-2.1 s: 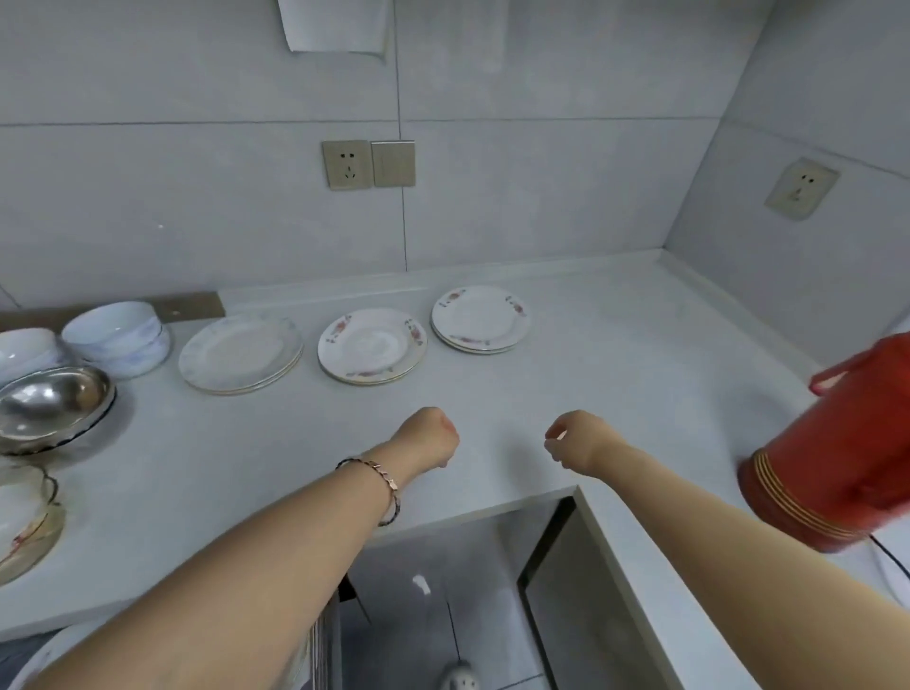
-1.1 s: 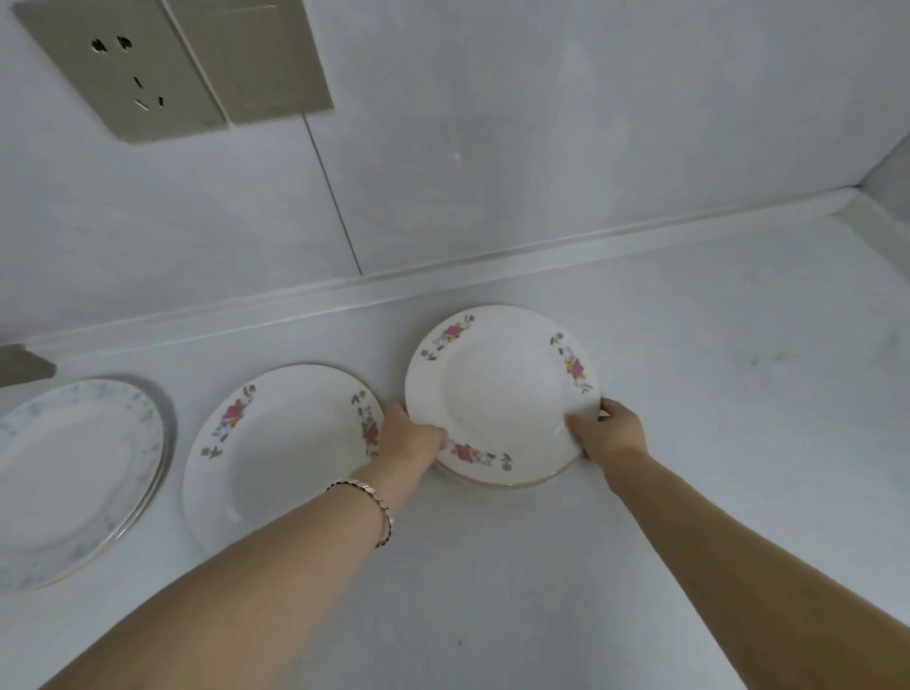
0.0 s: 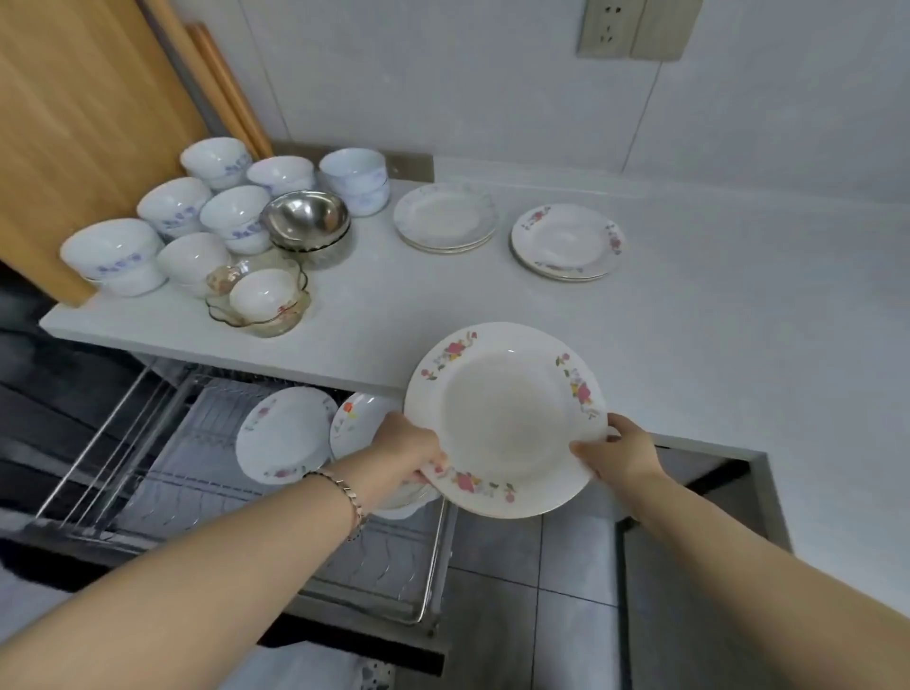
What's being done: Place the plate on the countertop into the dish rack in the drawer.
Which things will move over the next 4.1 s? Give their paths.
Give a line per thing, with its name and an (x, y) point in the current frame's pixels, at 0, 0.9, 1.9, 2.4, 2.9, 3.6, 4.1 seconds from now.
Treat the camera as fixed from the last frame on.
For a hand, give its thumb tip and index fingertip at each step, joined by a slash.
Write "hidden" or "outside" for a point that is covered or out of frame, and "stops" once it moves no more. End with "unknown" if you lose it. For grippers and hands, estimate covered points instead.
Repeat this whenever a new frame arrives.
stack of pink floral plates: (505, 418) (245, 465) (286, 434) (278, 442) (270, 451) (270, 436) (270, 436)
left hand: (442, 465)/(433, 441) (191, 488)/(192, 479) (242, 439)/(247, 415) unknown
right hand: (576, 447)/(581, 426) (277, 491)/(306, 473) (301, 467)/(318, 469) unknown

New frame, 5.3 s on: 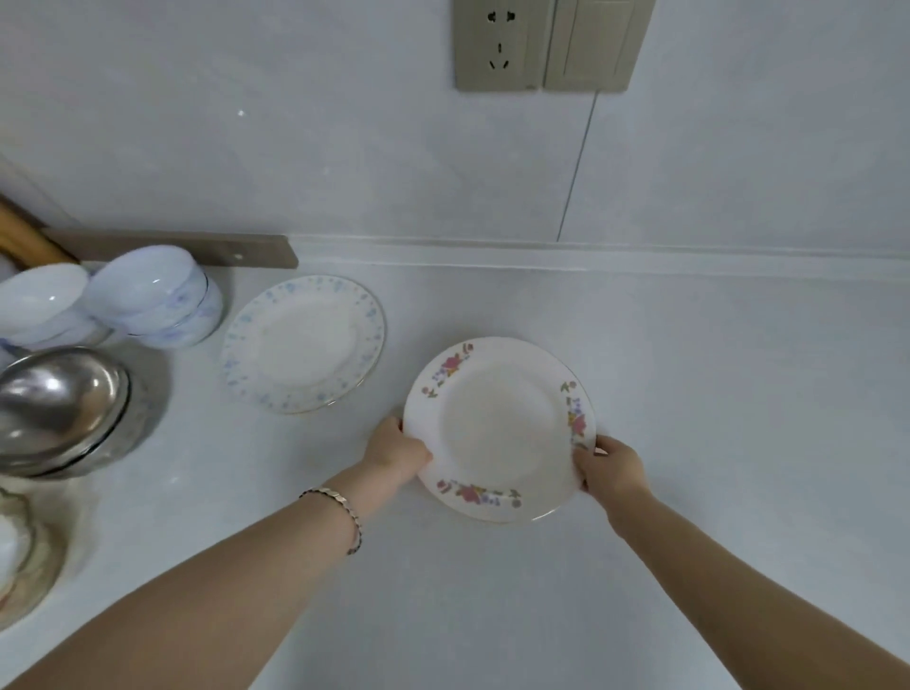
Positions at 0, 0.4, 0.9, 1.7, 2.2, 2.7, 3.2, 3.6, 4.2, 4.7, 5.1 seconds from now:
stack of pink floral plates: (499, 428) (497, 670) outside outside outside outside outside stops
stack of blue-patterned plates: (303, 344) (303, 344) (303, 344) (303, 344) (303, 344) (303, 344) (303, 344) (303, 344) (303, 344) (307, 345) (323, 370)
left hand: (424, 459)/(417, 438) outside outside outside outside outside/(20, 689) outside outside (270, 493)/(256, 457) (242, 380)/(245, 380) (258, 408)/(265, 396)
right hand: (576, 452)/(571, 451) (633, 686)/(608, 655) outside outside outside outside outside outside (422, 507)/(425, 507) (364, 339)/(374, 342) (386, 364)/(390, 368)

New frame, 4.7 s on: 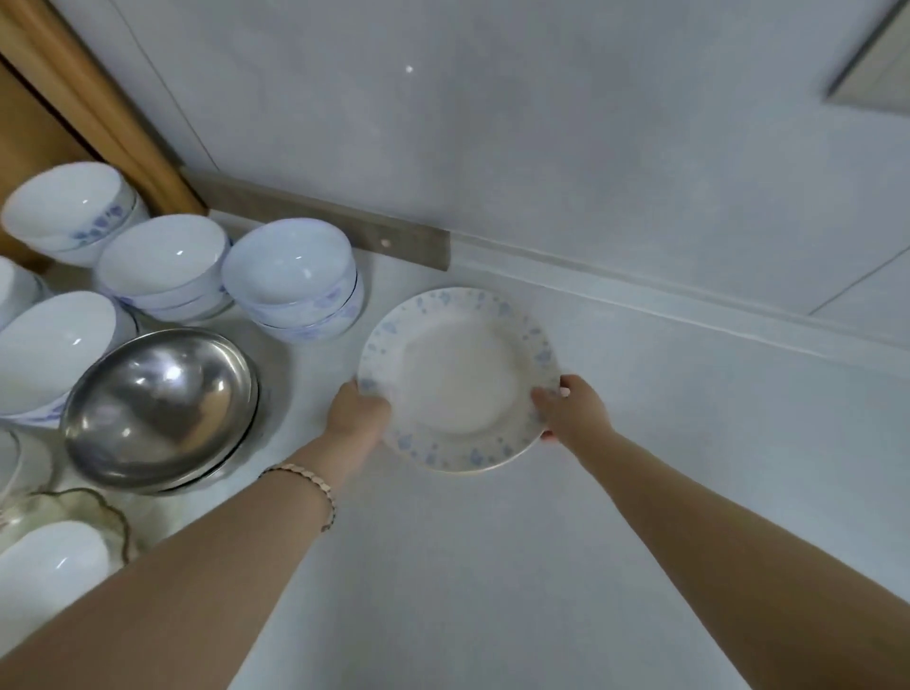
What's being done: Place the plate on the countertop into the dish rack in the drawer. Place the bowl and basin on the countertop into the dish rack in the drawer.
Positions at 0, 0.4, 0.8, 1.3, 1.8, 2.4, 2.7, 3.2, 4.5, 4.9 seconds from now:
stack of blue-patterned plates: (458, 378) (482, 421) (583, 688) outside outside outside outside outside outside outside
amber glass dish with small white bowl: (51, 569) (51, 569) (51, 569) (51, 569) (51, 569) (51, 569) (51, 569) (51, 569) outside outside
left hand: (377, 404)/(373, 399) (396, 450)/(400, 430) outside outside outside outside outside/(76, 683) (100, 681)/(125, 672) outside outside
right hand: (534, 391)/(537, 391) (568, 438)/(564, 438) outside/(718, 686) outside outside outside outside outside outside outside

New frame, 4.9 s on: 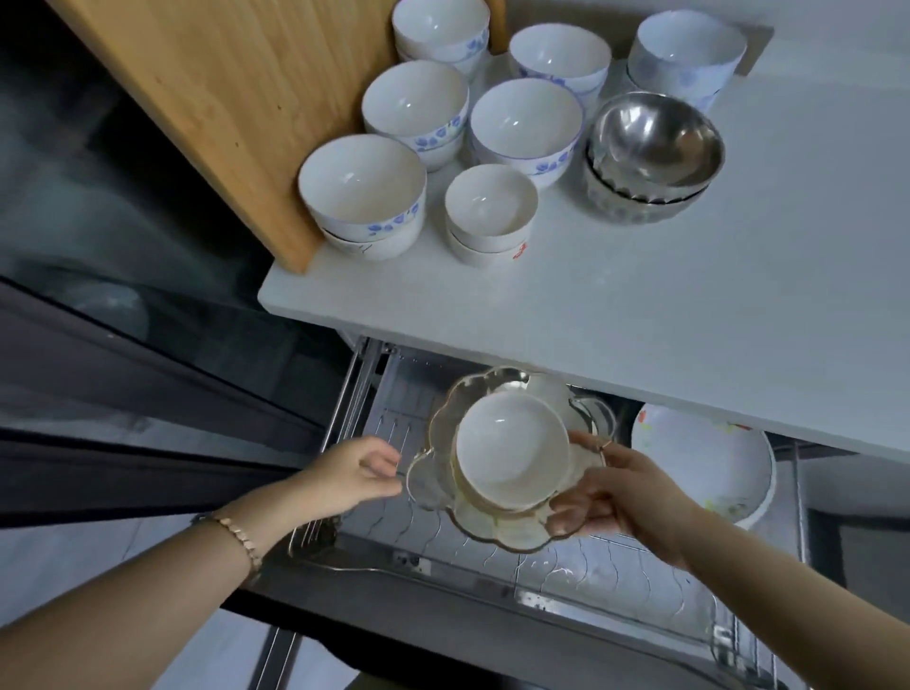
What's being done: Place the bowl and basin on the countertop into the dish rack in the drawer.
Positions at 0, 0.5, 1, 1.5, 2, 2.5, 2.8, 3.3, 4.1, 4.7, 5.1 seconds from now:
amber glass dish with small white bowl: (510, 457) (402, 397) (420, 388) (418, 390) (425, 399) stops
stack of small white bowls: (491, 213) (491, 213) (491, 213) (491, 213) (491, 213) (491, 211) (552, 341) (595, 568) (540, 572) (544, 564) (544, 564)
left hand: (402, 495)/(405, 465) (334, 419)/(339, 415) (323, 417)/(334, 413) (322, 416)/(333, 416) (382, 360)/(395, 355) (466, 217)/(465, 213) (516, 340)/(521, 309) (565, 548)/(558, 515) (486, 509)/(498, 510) (373, 276)/(357, 259) (340, 215)/(343, 219)
right hand: (570, 502)/(547, 442) (407, 446)/(420, 417) (417, 434)/(440, 411) (432, 423)/(437, 414) (427, 409)/(422, 414) (501, 241)/(502, 233) (572, 374)/(558, 345) (630, 581)/(613, 543) (562, 567)/(567, 541) (466, 280)/(469, 288) (396, 220)/(410, 206)

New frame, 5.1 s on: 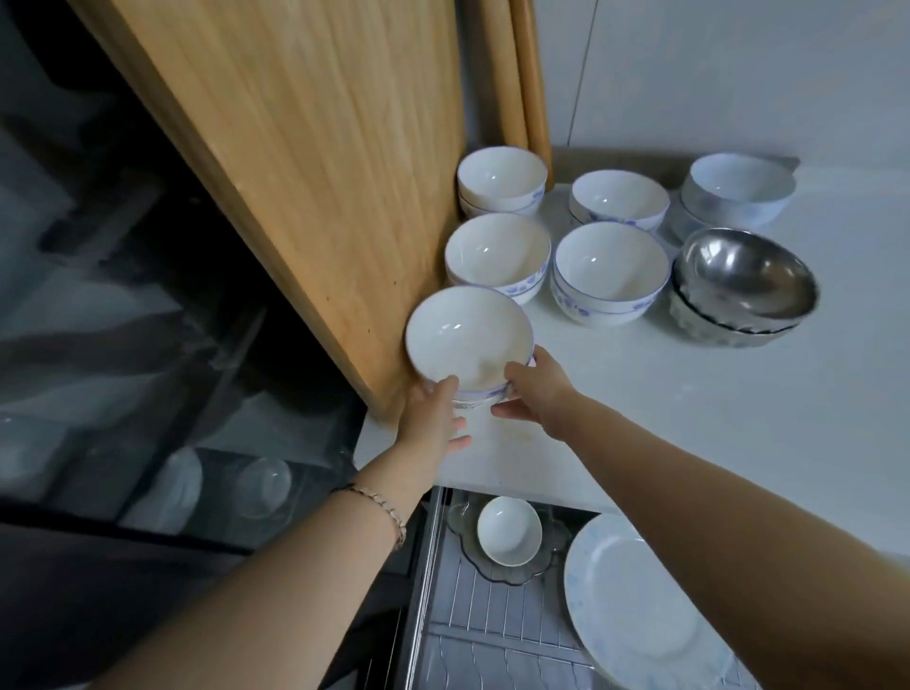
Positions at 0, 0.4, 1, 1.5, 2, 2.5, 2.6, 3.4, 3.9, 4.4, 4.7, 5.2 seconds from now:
stack of larger blue-flowered and rose-print bowls: (469, 344) (627, 478) outside outside outside stops
stack of white blue-flowered bowls: (609, 272) (609, 272) (609, 272) (609, 272) (609, 272) (609, 272) (609, 272) (688, 447) outside outside outside outside
left hand: (455, 378)/(451, 377) (589, 514)/(578, 468) outside outside outside (624, 419)/(652, 424) (575, 383)/(599, 387) (659, 438)/(642, 428) outside/(903, 688) outside outside outside
right hand: (506, 374)/(508, 352) (716, 525)/(684, 469) outside outside outside (747, 415)/(729, 422) (680, 343)/(671, 366) (755, 498)/(730, 476) outside outside outside outside

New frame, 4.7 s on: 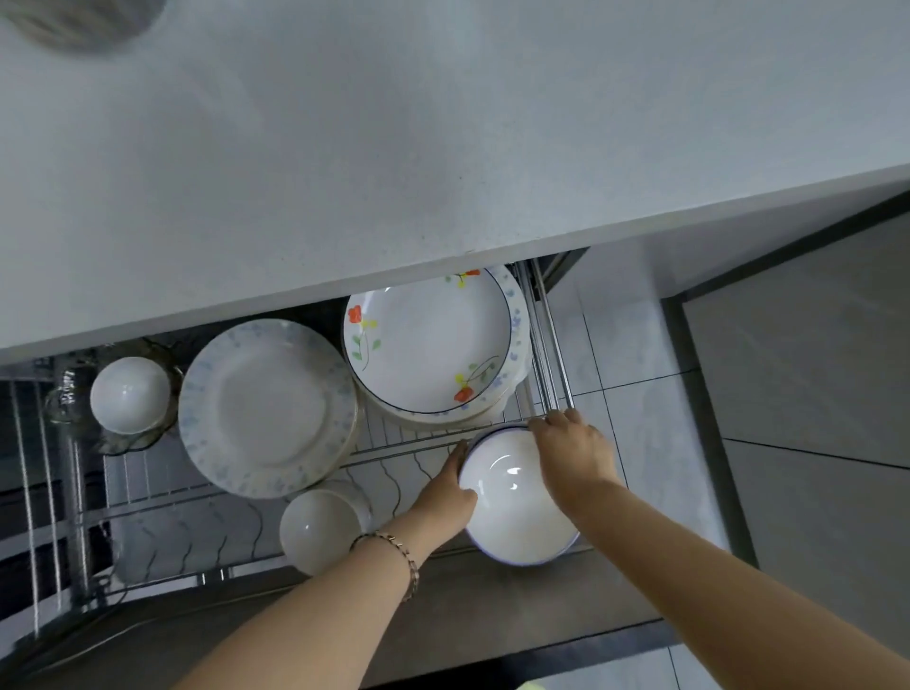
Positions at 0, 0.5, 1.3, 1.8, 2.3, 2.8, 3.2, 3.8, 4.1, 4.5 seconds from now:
stack of stainless steel basins: (88, 21) (88, 21) outside outside (84, 560) (51, 580) outside stops
stack of white blue-flowered bowls: outside outside outside outside outside outside outside outside outside (40, 259)
left hand: (469, 492)/(470, 434) (453, 460)/(446, 433) outside outside (24, 562)/(41, 516) outside outside outside outside outside
right hand: (558, 440)/(535, 416) (514, 426)/(508, 412) outside outside (108, 536)/(150, 510) (137, 551)/(151, 506) (26, 525)/(63, 503) outside outside outside

